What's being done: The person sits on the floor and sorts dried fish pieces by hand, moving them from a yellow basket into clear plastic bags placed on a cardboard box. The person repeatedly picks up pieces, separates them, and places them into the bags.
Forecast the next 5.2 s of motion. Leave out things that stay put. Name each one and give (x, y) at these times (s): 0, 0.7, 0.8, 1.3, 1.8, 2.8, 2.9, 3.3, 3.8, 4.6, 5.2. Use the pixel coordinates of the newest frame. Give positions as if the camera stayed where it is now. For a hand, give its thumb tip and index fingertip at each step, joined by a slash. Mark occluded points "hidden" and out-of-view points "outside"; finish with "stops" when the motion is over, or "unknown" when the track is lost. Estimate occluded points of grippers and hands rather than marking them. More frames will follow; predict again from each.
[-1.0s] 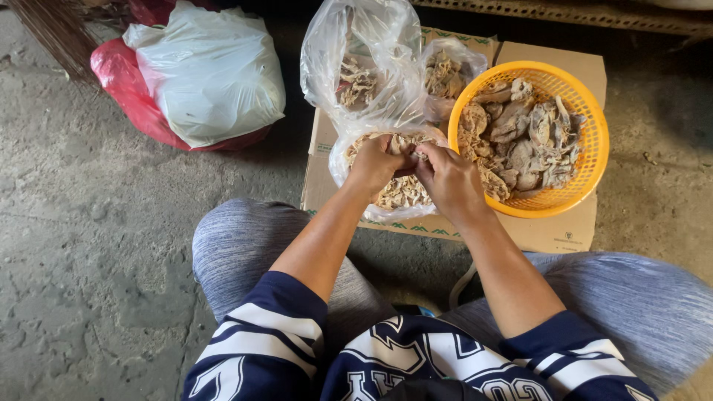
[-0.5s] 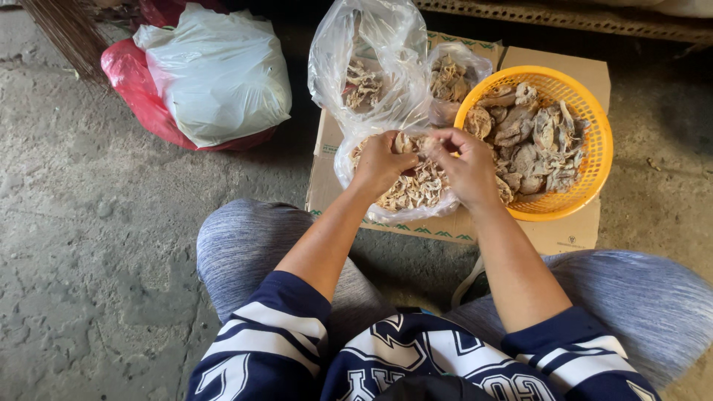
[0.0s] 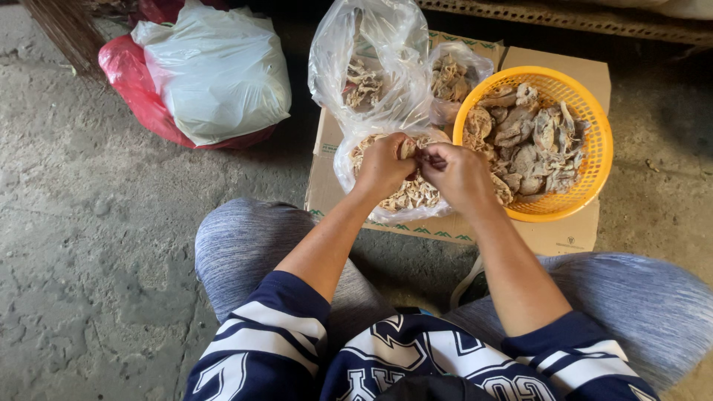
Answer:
pale piece of dried fish: (409, 148) (408, 144) (408, 144) (409, 145) (408, 145) (411, 150) (409, 149) (408, 150) (410, 144) (388, 137) (402, 148)
left hand: (410, 166)/(407, 150) (405, 154)/(409, 150) (406, 155)/(408, 154) (414, 159)/(414, 149) (417, 158)/(415, 146) (424, 165)/(421, 159) (425, 164)/(422, 156) (423, 164)/(417, 158) (426, 156)/(421, 151) (400, 150)/(392, 144) (406, 171)/(395, 153)
right hand: (423, 163)/(422, 157) (436, 152)/(433, 147) (428, 153)/(426, 146) (427, 154)/(425, 146) (430, 155)/(430, 148) (436, 157)/(433, 149) (439, 152)/(435, 143) (429, 169)/(425, 150) (443, 150)/(443, 143) (427, 152)/(423, 146) (417, 166)/(418, 154)

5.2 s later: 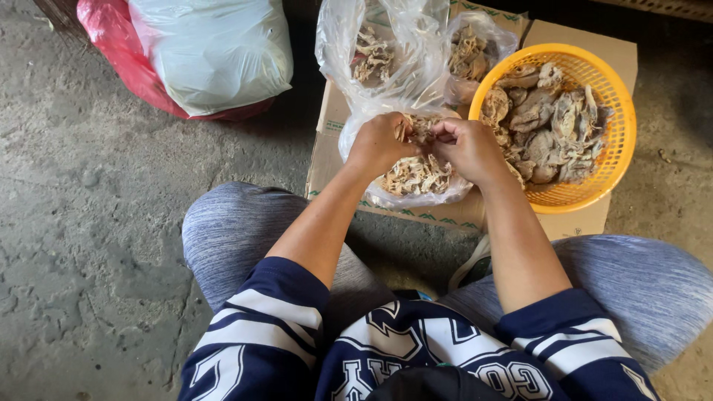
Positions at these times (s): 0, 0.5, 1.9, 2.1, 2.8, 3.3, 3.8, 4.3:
pale piece of dried fish: (412, 128) (419, 133) (429, 125) (427, 122) (408, 132) (429, 133) (432, 132) (408, 134)
left hand: (414, 153)/(404, 133) (419, 154)/(413, 140) (428, 134)/(422, 130) (418, 130)/(411, 129) (418, 142)/(413, 132) (426, 140)/(421, 139) (427, 138)/(428, 133) (408, 143)/(404, 132)
right hand: (427, 148)/(428, 135) (439, 146)/(432, 135) (435, 139)/(438, 128) (446, 132)/(451, 126) (436, 153)/(437, 147) (438, 139)/(437, 131) (438, 143)/(437, 134) (414, 168)/(417, 151)

